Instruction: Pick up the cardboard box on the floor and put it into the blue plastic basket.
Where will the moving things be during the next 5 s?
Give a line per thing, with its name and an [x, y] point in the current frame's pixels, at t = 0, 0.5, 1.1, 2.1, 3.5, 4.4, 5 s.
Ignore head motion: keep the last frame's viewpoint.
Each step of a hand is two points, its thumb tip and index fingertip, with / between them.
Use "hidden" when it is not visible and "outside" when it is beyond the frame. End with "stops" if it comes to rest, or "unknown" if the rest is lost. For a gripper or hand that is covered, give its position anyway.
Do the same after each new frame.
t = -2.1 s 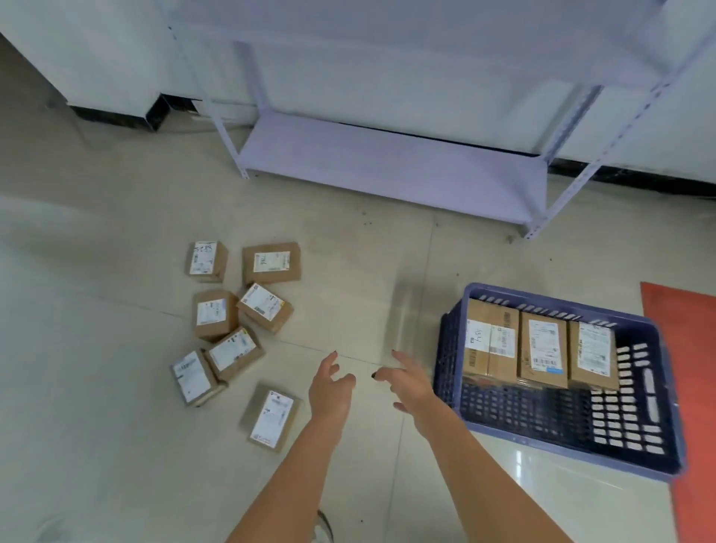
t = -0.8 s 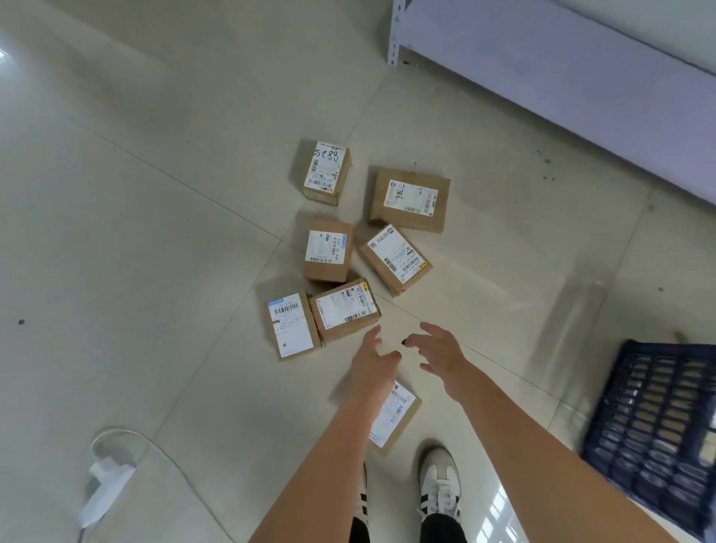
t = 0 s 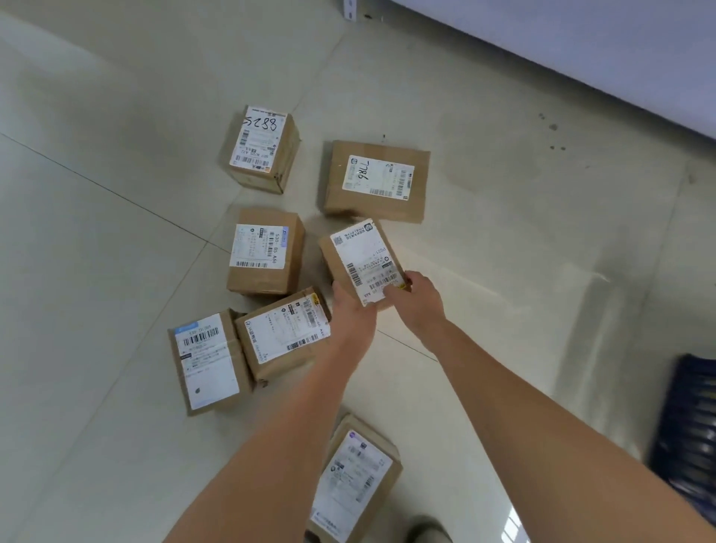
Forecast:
cardboard box with white label and yellow corner mark: [365, 262] [486, 359] outside outside outside outside outside
left hand: [371, 303]/[355, 277] [473, 462]/[426, 369] outside outside outside unknown
right hand: [386, 288]/[393, 280] [531, 435]/[516, 389] outside outside outside unknown

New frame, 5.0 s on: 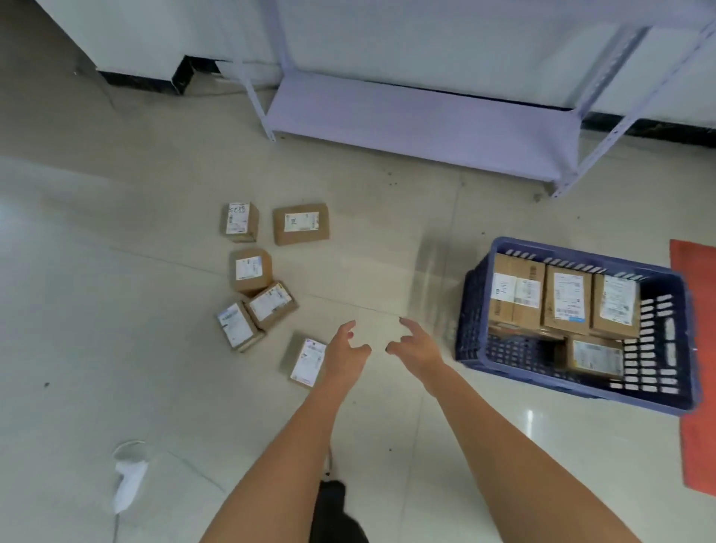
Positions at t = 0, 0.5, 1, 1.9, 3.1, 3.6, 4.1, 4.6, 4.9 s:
cardboard box with white label and yellow corner mark: [271, 303] [271, 303] [271, 303] [281, 303] [528, 350] [647, 369] [625, 362] [606, 356] [611, 356]
left hand: [367, 349]/[357, 323] [229, 336]/[226, 322] [242, 315]/[243, 305] [264, 312]/[260, 304] [512, 345]/[499, 326] [643, 367]/[617, 347] [620, 367]/[595, 346] [602, 355]/[580, 339] [600, 355]/[579, 339]
right hand: [387, 348]/[397, 320] [266, 333]/[281, 316] [270, 308]/[281, 296] [283, 300]/[296, 286] [555, 360]/[562, 355] [685, 383]/[683, 373] [650, 375]/[657, 365] [624, 367]/[636, 357] [634, 370]/[641, 357]

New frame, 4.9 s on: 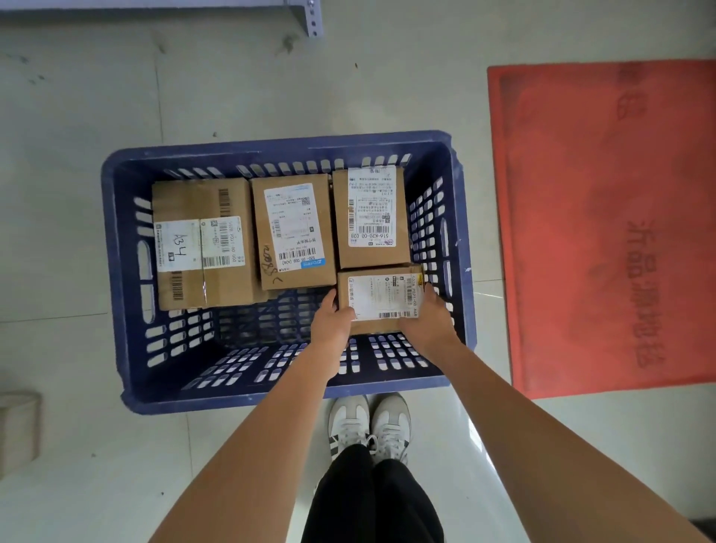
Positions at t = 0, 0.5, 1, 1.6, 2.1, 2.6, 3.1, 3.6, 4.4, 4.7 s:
cardboard box with white label and purple dot: [16, 432] [16, 432] [16, 432] [16, 432] [16, 432] [9, 430] outside outside [276, 344] [291, 341]
left hand: [350, 312]/[333, 287] [328, 403]/[318, 350] outside outside outside outside outside outside [214, 384]/[214, 327] [245, 383]/[250, 336]
right hand: [400, 319]/[419, 288] [371, 419]/[380, 351] outside outside outside outside outside outside [295, 387]/[309, 340] [308, 376]/[327, 341]

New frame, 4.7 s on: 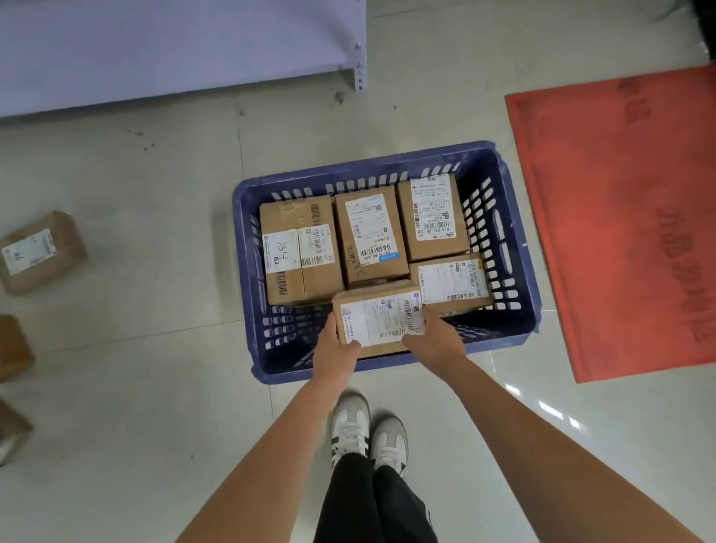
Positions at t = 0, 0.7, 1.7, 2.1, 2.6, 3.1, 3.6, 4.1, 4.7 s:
left hand: [355, 347]/[351, 312] [351, 330]/[352, 311] [351, 319]/[350, 311] [360, 318]/[358, 310] [352, 327]/[342, 320] [59, 407]/[89, 374] outside outside outside
right hand: [406, 338]/[413, 313] [416, 322]/[414, 304] [390, 330]/[402, 293] [391, 330]/[399, 295] [393, 333]/[398, 322] [146, 396]/[170, 372] outside outside outside

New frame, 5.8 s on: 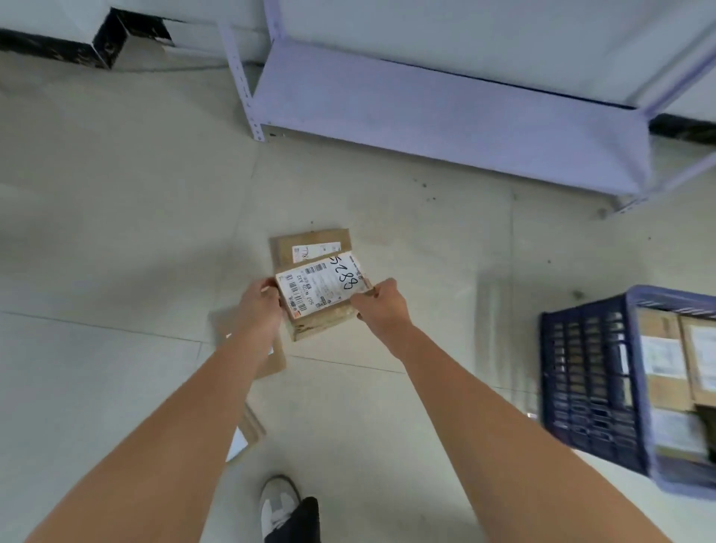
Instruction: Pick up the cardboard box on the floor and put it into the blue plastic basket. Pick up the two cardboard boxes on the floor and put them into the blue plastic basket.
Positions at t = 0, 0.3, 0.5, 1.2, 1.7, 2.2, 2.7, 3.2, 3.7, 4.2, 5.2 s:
cardboard box marked 5288: [323, 290] [510, 318] [664, 351] outside [664, 434] [636, 428] [646, 424] [650, 433] stops
cardboard box with blue-striped white label: [241, 437] [241, 437] [241, 437] [241, 437] [241, 437] [241, 437] [241, 437] [241, 437] [241, 437] [241, 437] [213, 458]
left hand: [265, 292]/[278, 281] [452, 311]/[458, 292] [604, 329]/[603, 304] [710, 436]/[674, 410] [653, 436]/[618, 400] [629, 429]/[608, 405] [645, 431]/[629, 419] [681, 434]/[665, 417] [419, 469]/[410, 440] [225, 470]/[224, 451] [219, 493]/[215, 486]
right hand: [356, 297]/[370, 295] [548, 337]/[542, 314] [703, 371]/[685, 344] outside [686, 450]/[682, 446] [651, 442]/[645, 437] [666, 448]/[654, 438] outside/[696, 423] [473, 459]/[465, 420] [275, 444]/[286, 417] [222, 473]/[227, 429]

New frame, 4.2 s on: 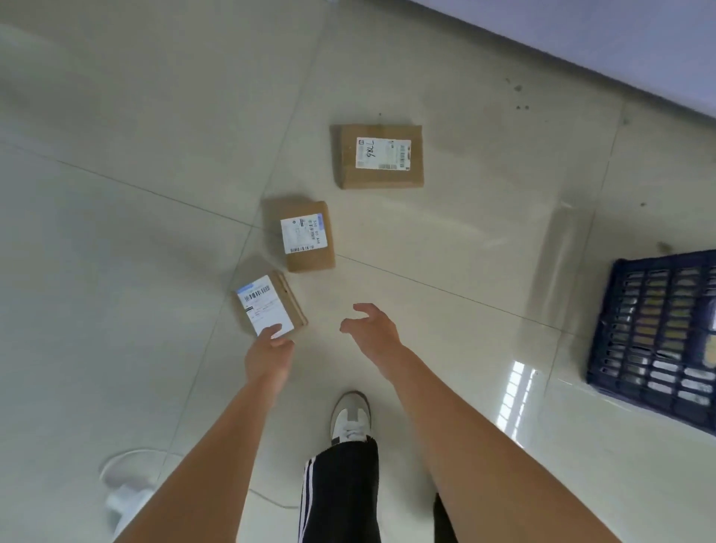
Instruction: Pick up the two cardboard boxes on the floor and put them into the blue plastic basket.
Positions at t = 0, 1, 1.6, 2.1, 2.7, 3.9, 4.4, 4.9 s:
cardboard box with blue-striped white label: [270, 306] [266, 333] [593, 293] outside outside outside outside outside
left hand: [285, 342]/[282, 326] [275, 362]/[268, 357] [630, 346]/[570, 313] outside outside outside/[693, 389] outside outside
right hand: [342, 325]/[351, 305] [281, 345]/[287, 306] [701, 347]/[705, 312] outside outside outside outside outside

